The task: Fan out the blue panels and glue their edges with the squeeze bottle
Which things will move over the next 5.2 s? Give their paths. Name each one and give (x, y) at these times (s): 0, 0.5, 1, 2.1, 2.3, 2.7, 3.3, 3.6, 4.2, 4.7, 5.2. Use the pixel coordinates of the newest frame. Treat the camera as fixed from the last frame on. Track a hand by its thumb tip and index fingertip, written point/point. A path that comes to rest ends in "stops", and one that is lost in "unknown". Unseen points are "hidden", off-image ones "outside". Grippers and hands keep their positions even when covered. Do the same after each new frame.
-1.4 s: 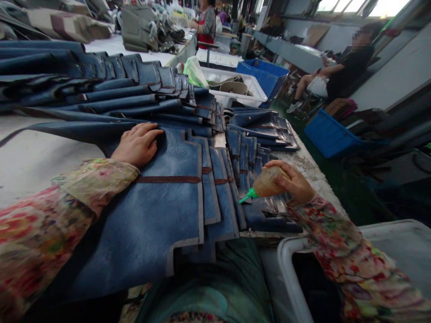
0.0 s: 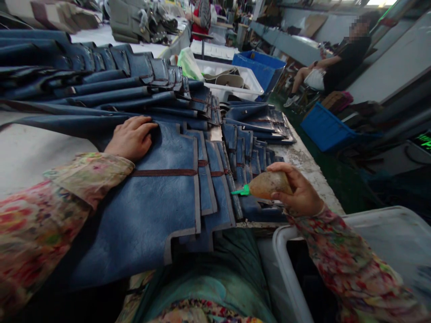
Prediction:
glue squeeze bottle with green nozzle: (267, 185) (261, 175) hidden (245, 139) (240, 136) (245, 147) (247, 152) (249, 154) (254, 168) (263, 197) (263, 206)
right hand: (269, 193)/(270, 170) (263, 181)/(264, 161) unknown

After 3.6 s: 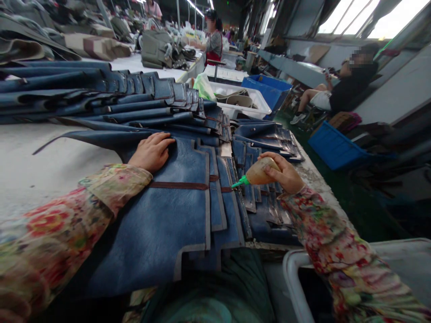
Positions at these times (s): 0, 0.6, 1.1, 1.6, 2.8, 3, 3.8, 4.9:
glue squeeze bottle with green nozzle: (260, 172) (265, 187) (275, 217) (275, 227) (257, 178) (252, 168) (251, 160) hidden
right hand: (263, 168)/(260, 159) (268, 185)/(263, 171) (278, 220)/(268, 195) (278, 238)/(269, 207) (258, 182)/(261, 164) (252, 171)/(256, 155) (257, 152)/(255, 147) unknown

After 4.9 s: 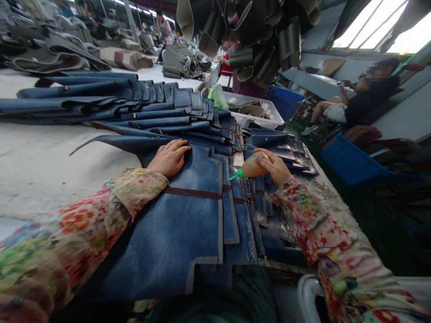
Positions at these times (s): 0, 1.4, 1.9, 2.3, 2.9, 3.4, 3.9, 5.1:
glue squeeze bottle with green nozzle: hidden (260, 191) (266, 205) (269, 214) (263, 195) (259, 185) (252, 166) (246, 155)

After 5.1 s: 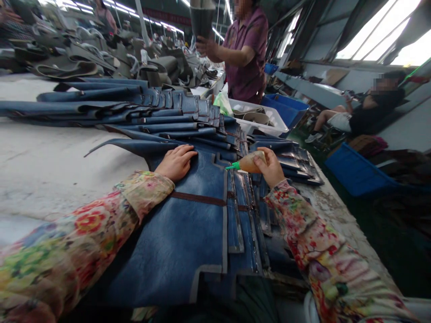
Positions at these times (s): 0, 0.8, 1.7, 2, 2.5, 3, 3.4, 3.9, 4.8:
glue squeeze bottle with green nozzle: (251, 162) (255, 188) (258, 215) (259, 234) (258, 244) (258, 249) (258, 220) (256, 203) (249, 166)
right hand: (254, 158)/(257, 151) (260, 179)/(256, 172) (264, 208)/(257, 194) (266, 225)/(257, 206) (269, 245)/(258, 217) (272, 250)/(261, 219) (264, 222)/(264, 199) (260, 202)/(262, 184) (251, 163)/(256, 154)

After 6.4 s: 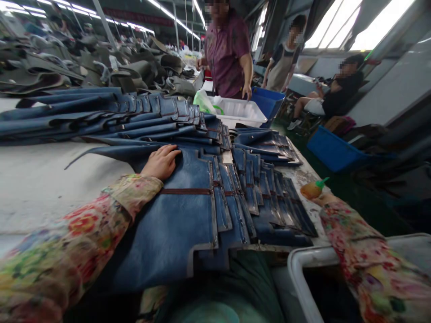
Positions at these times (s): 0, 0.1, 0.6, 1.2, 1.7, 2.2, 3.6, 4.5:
fanned stack of blue leather panels: (178, 206) (178, 206) (178, 206) (171, 210) (158, 212) (168, 205) (161, 211) outside
left hand: (175, 161)/(182, 153) (175, 161)/(182, 153) (175, 162)/(182, 153) (176, 175)/(180, 166) (113, 282)/(142, 244) (97, 270)/(143, 243) (118, 275)/(118, 276) unknown
right hand: (305, 187)/(310, 193) (302, 199)/(305, 200) (202, 293)/(205, 274) (165, 306)/(160, 269) (168, 262)/(150, 257) (229, 320)/(208, 300) (185, 161)/(192, 153) unknown

